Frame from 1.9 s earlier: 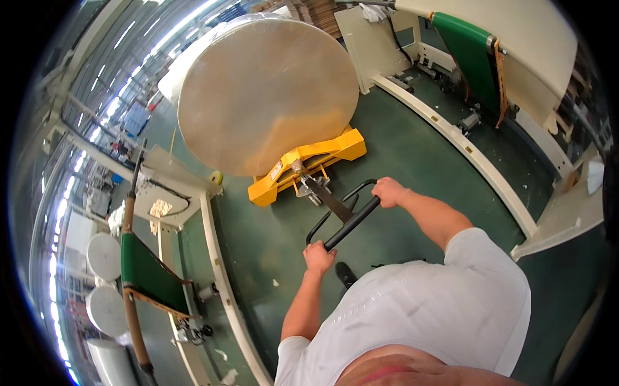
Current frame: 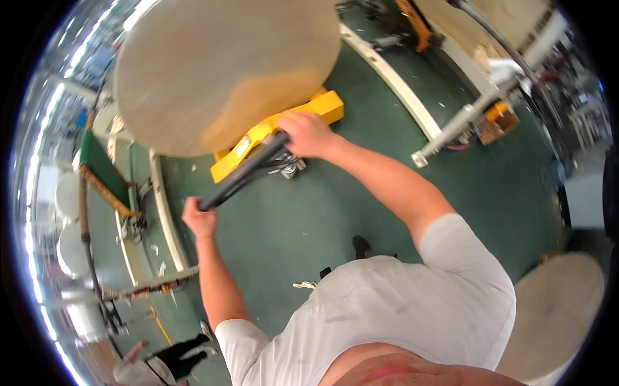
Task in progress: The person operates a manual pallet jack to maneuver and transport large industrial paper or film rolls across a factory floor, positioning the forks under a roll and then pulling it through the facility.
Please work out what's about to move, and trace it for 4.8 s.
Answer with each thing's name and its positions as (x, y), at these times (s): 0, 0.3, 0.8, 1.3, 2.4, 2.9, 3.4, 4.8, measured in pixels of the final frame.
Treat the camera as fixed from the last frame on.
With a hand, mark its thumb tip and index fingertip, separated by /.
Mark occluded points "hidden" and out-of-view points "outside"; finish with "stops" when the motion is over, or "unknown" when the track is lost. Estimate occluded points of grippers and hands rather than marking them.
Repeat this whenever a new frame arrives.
yellow manual pallet jack: (276, 140) (271, 157) (276, 191) (271, 227) (289, 203) (267, 182) (240, 162) (329, 283)
large plastic-wrapped paper roll: (224, 66) (224, 68) (215, 111) (242, 99) stops
left hand: (209, 204)/(203, 201) (180, 160)/(174, 167) (208, 199)/(204, 211) (219, 237)/(215, 246) (200, 209)/(196, 212) (192, 185)/(188, 188) (187, 175)/(181, 177) (336, 332)/(327, 328)
right hand: (285, 138)/(284, 130) (256, 92)/(255, 86) (301, 131)/(303, 127) (317, 163)/(319, 162) (289, 126)/(286, 121) (269, 104)/(269, 98) (260, 100)/(257, 94) (389, 313)/(386, 306)

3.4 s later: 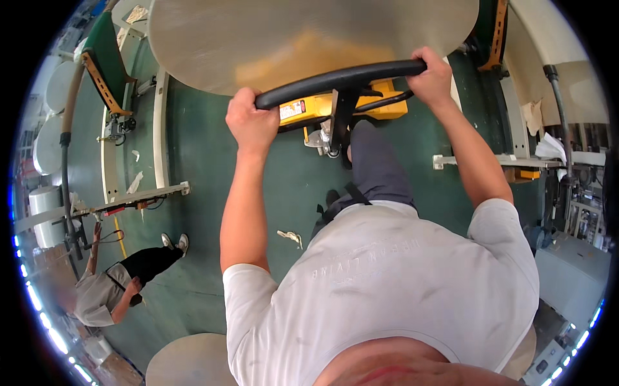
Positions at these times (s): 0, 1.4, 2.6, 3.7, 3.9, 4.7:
yellow manual pallet jack: (331, 108) (376, 267) outside outside outside (308, 368)
left hand: (269, 100)/(261, 100) (336, 303)/(330, 297) outside outside outside (261, 371)/(262, 367)
right hand: (408, 66)/(412, 60) (392, 299)/(391, 292) outside outside outside (298, 364)/(302, 358)

